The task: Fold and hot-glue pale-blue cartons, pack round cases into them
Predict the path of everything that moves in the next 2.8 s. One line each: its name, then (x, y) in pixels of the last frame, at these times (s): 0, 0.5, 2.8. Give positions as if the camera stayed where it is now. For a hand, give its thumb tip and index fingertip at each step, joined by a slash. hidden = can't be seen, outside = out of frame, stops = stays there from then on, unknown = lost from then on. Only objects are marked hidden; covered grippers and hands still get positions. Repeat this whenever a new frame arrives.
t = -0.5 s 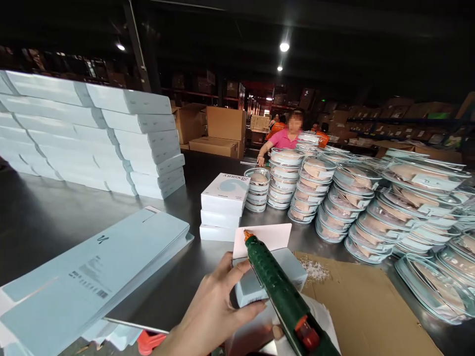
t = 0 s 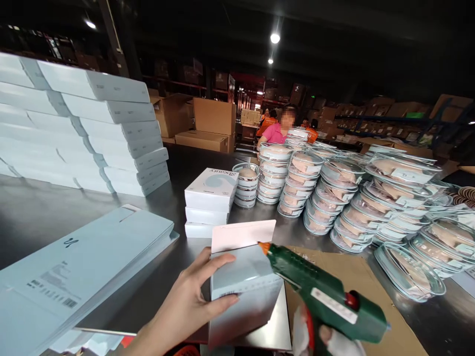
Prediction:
pale-blue carton: (243, 287) (246, 281) (210, 174)
pale-blue carton: (78, 265) (78, 265) (138, 303)
left hand: (227, 290)/(231, 259) (224, 296)/(232, 263) (74, 302)/(26, 312)

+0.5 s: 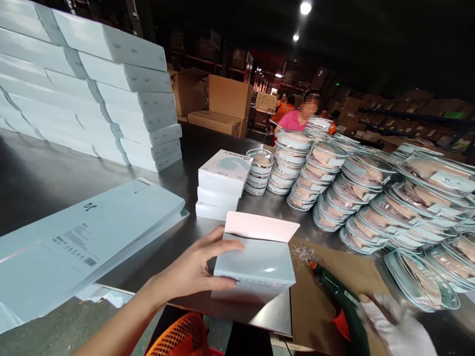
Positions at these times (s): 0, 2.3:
pale-blue carton: (254, 269) (227, 158)
pale-blue carton: (85, 235) (153, 276)
left hand: (234, 282)/(245, 251) (95, 266)/(51, 268)

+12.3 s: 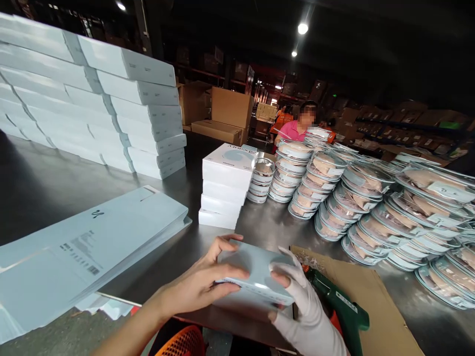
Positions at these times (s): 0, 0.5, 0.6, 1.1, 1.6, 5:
pale-blue carton: (254, 282) (264, 285) (274, 284) (250, 165) (232, 145) (234, 149)
pale-blue carton: (93, 245) (93, 245) (93, 245) (93, 245) (106, 238) (109, 247)
left hand: (236, 284)/(247, 277) (211, 251)/(219, 237) (216, 258)/(222, 236) (204, 207)/(201, 181) (106, 201)/(91, 204) unknown

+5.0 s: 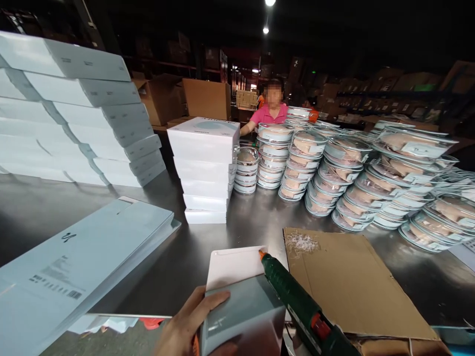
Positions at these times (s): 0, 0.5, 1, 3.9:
pale-blue carton: (74, 262) (74, 262) (74, 262) (237, 290)

